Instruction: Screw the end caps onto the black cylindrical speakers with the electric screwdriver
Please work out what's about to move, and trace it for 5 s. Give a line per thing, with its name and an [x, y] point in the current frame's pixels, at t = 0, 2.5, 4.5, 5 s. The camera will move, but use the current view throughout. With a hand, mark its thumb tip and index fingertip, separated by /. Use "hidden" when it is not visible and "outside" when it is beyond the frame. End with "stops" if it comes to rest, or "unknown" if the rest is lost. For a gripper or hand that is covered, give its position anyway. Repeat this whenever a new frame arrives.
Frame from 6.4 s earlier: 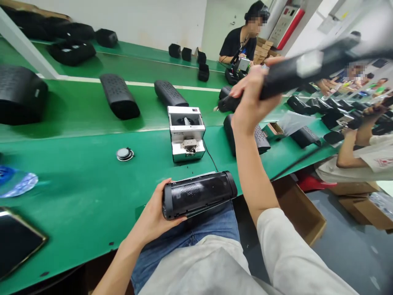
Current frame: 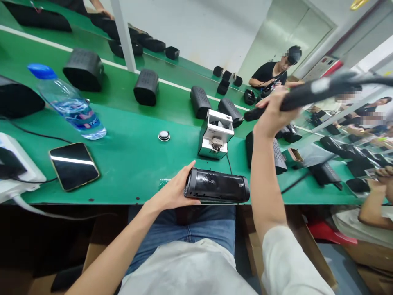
black electric screwdriver: [304, 95] [244, 166] hidden hidden
black cylindrical speaker: [217, 187] [199, 187] [213, 186] [206, 185]
right hand: [287, 82]/[292, 85] [197, 178]/[212, 164] unknown

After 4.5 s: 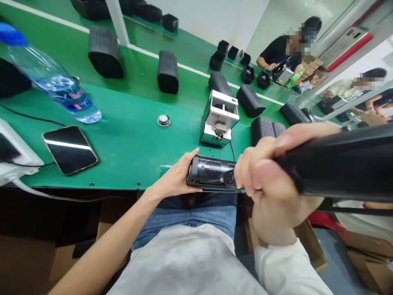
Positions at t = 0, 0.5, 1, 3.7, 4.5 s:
black electric screwdriver: hidden hidden [295, 111] [245, 171] [287, 64]

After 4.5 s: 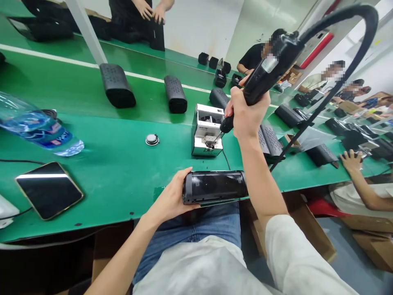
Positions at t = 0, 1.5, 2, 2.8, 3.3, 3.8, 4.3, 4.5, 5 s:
black electric screwdriver: [261, 79] hidden hidden [328, 99] [258, 79] [333, 118] [382, 197] [336, 187] [340, 195]

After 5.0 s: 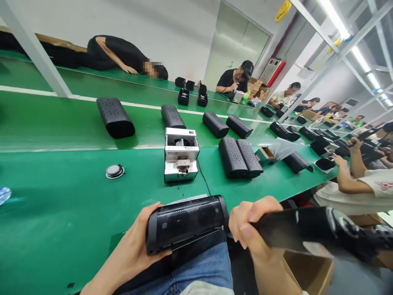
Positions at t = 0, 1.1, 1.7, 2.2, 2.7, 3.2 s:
black electric screwdriver: [304, 229] [216, 100] [204, 103] [318, 179] [314, 198] [311, 211]
right hand: [240, 224]/[252, 223] [189, 104]/[199, 108] [173, 111]/[189, 112] [272, 159]/[295, 153] unknown

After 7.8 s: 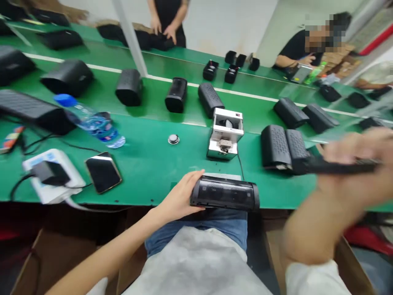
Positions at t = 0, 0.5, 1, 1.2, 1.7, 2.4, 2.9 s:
black electric screwdriver: hidden [283, 89] [284, 89] [280, 90] [266, 115] [338, 102] [284, 90]

